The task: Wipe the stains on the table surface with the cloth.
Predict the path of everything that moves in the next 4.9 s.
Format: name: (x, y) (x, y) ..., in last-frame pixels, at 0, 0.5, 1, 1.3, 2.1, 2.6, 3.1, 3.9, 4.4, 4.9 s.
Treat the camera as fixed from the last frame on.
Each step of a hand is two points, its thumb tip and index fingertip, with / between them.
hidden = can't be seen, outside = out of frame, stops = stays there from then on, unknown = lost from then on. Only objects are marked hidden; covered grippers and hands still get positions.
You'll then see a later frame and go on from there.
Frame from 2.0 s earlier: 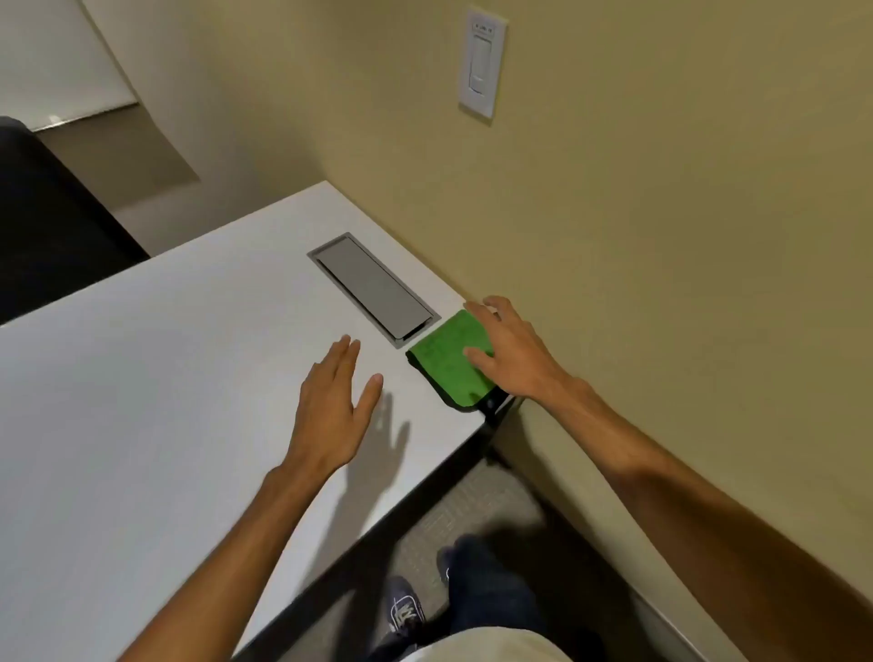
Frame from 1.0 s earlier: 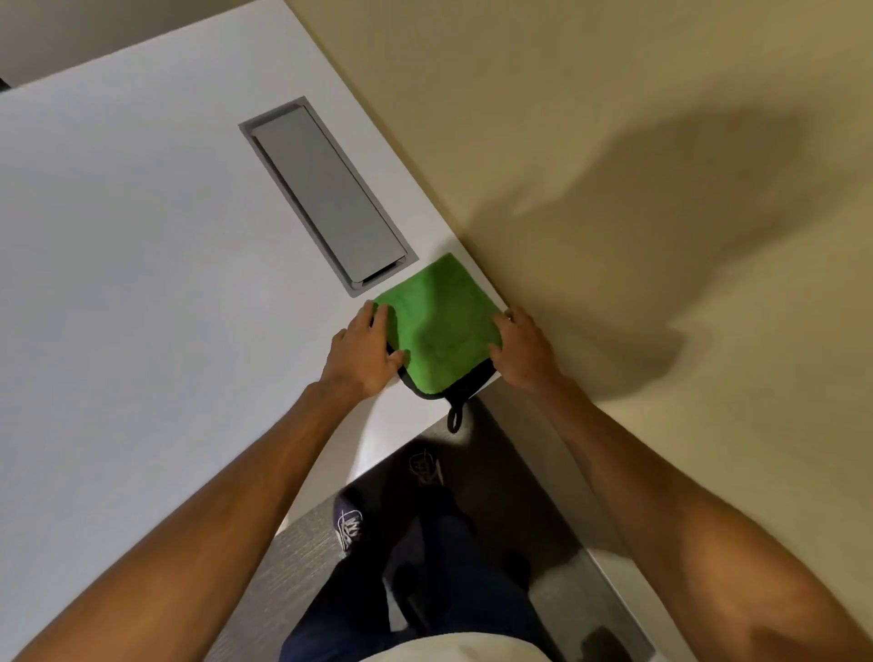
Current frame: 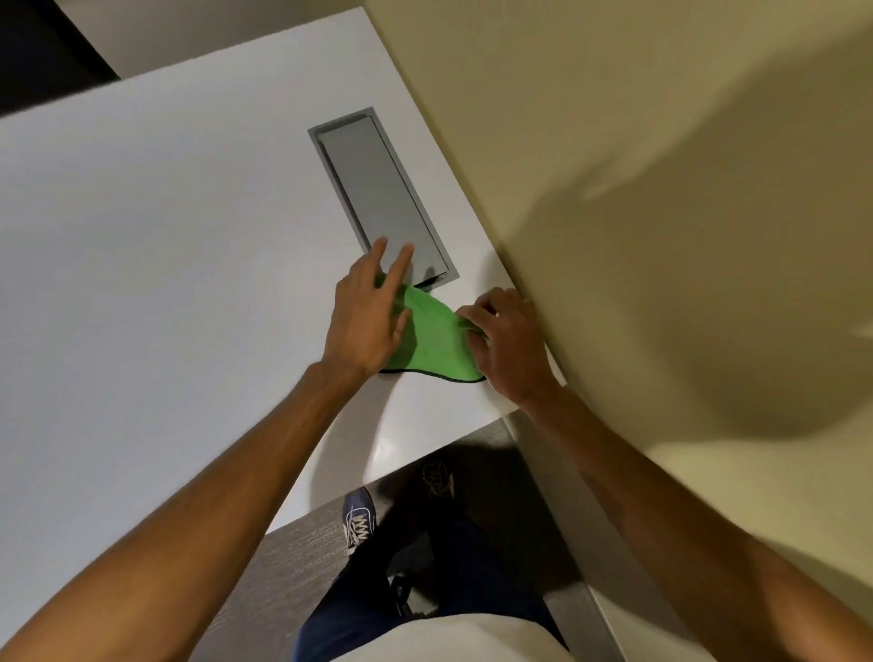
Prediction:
green cloth with black trim: (431, 337) (331, 359) (122, 489) outside outside outside outside outside outside outside
left hand: (407, 315)/(401, 250) (269, 365)/(273, 354) (31, 515)/(44, 497) outside outside outside outside outside outside outside
right hand: (474, 328)/(467, 316) (383, 310)/(364, 307) (111, 480)/(95, 443) outside outside outside outside (27, 490)/outside (31, 481)/outside (22, 483)/outside

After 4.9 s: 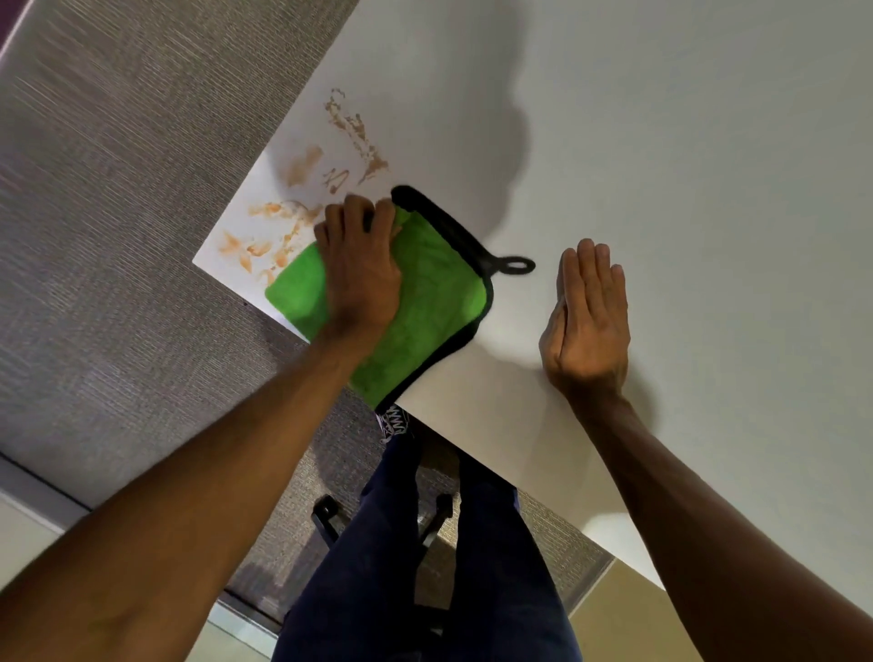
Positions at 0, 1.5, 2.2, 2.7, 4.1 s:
green cloth with black trim: (386, 298) (344, 191) (295, 141) (303, 127) (317, 117)
left hand: (379, 232)/(382, 214) (423, 237)/(399, 179) (367, 140)/(337, 96) (363, 130)/(345, 94) (389, 108)/(359, 70)
right hand: (576, 297)/(586, 259) (574, 302)/(582, 258) (562, 183)/(572, 130) (561, 179)/(568, 124) (578, 177)/(582, 123)

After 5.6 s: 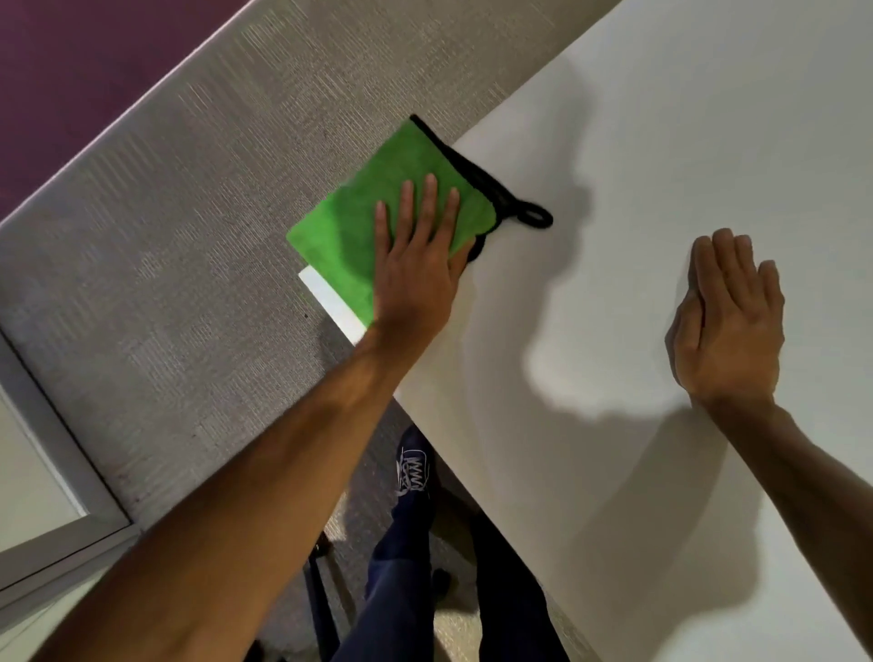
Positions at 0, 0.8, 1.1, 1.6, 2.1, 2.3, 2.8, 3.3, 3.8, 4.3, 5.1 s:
green cloth with black trim: (393, 225) (396, 331) (383, 317) (332, 251) (325, 233) (333, 251) (408, 318) (380, 225) (356, 188) (446, 274) (416, 206)
left hand: (466, 238)/(446, 193) (454, 381)/(451, 341) (458, 344)/(428, 289) (401, 248)/(360, 207) (350, 185)/(328, 208) (372, 225)/(340, 232) (481, 359)/(469, 293) (457, 238)/(430, 181) (390, 132)/(355, 119) (505, 326)/(502, 254) (478, 189)/(428, 142)
right hand: (705, 296)/(719, 246) (701, 303)/(714, 253) (707, 299)/(714, 258) (703, 298)/(715, 248) (705, 296)/(713, 248) (704, 299)/(712, 251) (704, 300)/(713, 254) (698, 300)/(710, 252) (705, 300)/(709, 263) (706, 299)/(708, 256) (703, 299)/(712, 251)

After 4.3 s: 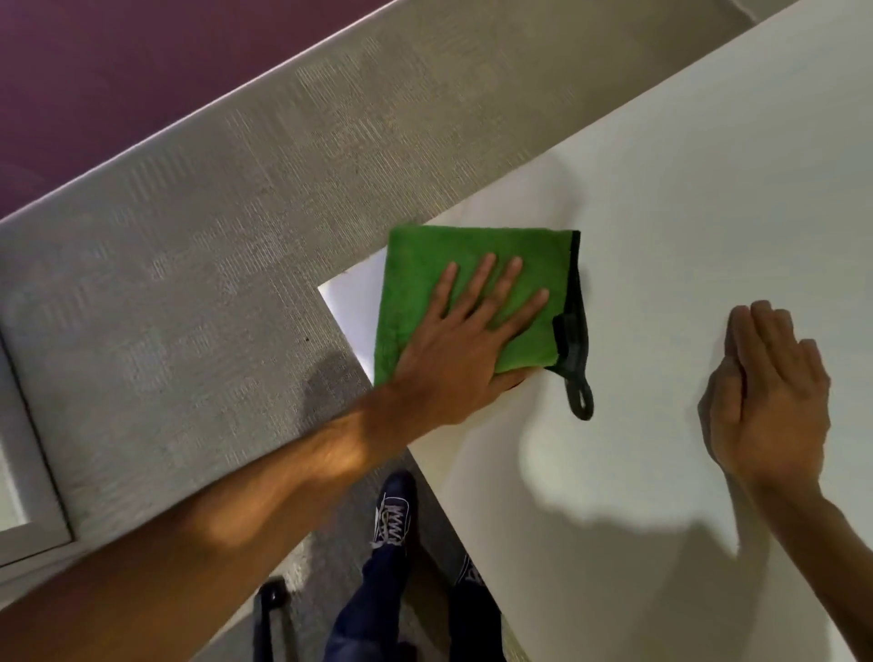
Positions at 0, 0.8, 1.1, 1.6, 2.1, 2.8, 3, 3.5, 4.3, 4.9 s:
green cloth with black trim: (473, 303) (449, 233) (377, 273) (336, 314) (431, 255) (407, 256) (414, 280) (498, 195) (359, 328) (252, 377)
left hand: (529, 365)/(534, 290) (516, 224)/(471, 174) (443, 254)/(393, 211) (407, 293)/(364, 240) (514, 258)/(489, 198) (485, 240)/(464, 184) (504, 314)/(491, 248) (565, 201)/(548, 148) (424, 365)/(407, 302) (249, 370)/(266, 371)
right hand: (744, 365)/(746, 321) (738, 365)/(748, 318) (740, 365)/(749, 320) (740, 364)/(751, 318) (743, 370)/(754, 321) (737, 366)/(752, 318) (737, 367)/(752, 316) (743, 363)/(752, 315) (742, 366)/(748, 320) (568, 315)/(590, 267)

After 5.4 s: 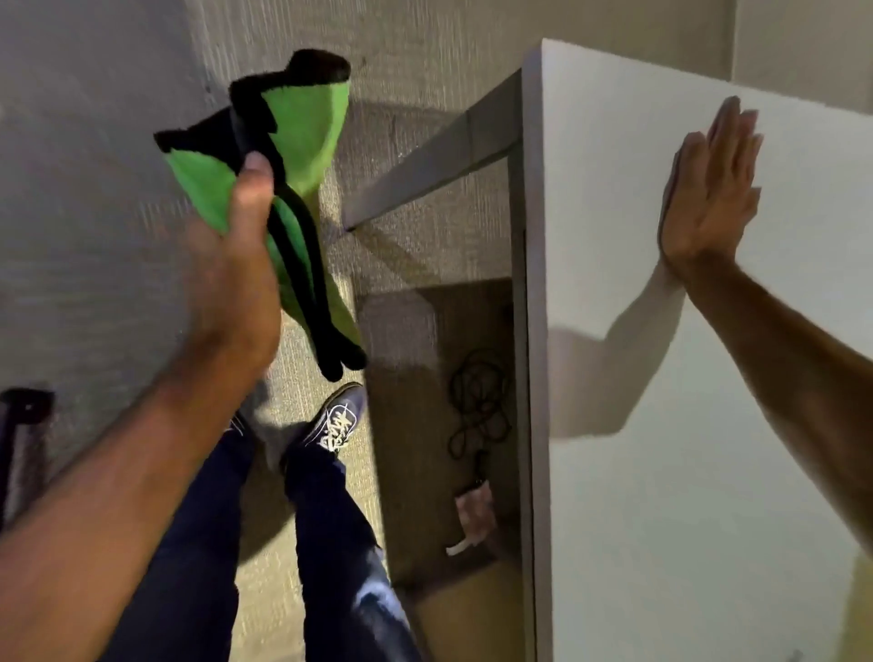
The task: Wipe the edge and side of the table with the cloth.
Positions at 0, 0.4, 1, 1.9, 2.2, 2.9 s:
green cloth with black trim: (273, 191) (467, 194) (528, 317) (526, 369) (527, 279) (535, 310)
left hand: (264, 154)/(281, 154) (479, 196)/(484, 249) (571, 375)/(541, 308) (573, 451)/(526, 373) (576, 320)/(523, 267) (585, 346)/(527, 302)

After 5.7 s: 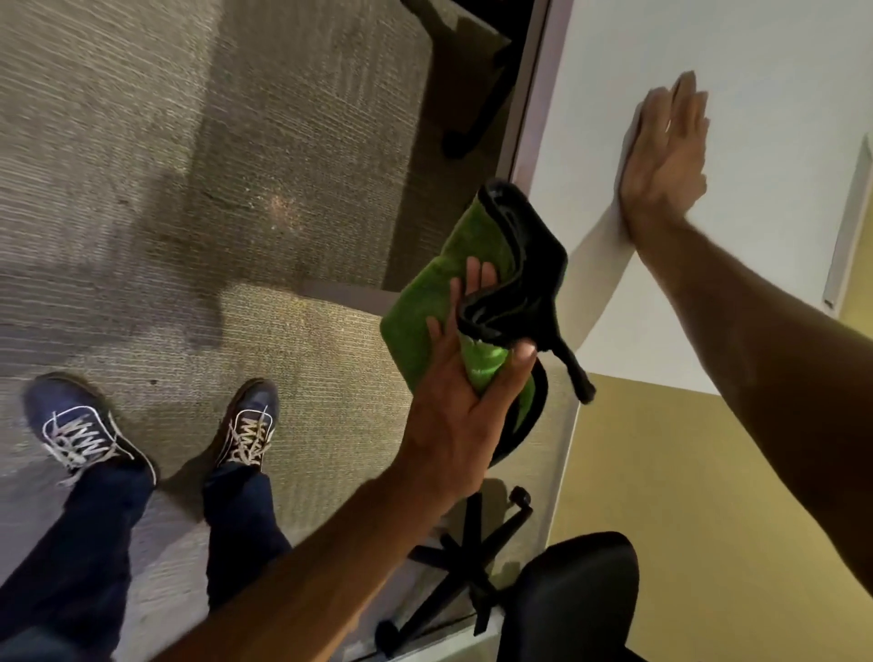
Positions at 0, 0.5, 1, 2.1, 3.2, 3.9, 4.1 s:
green cloth with black trim: hidden hidden (505, 170) (507, 189) (522, 107) (502, 281) (513, 198)

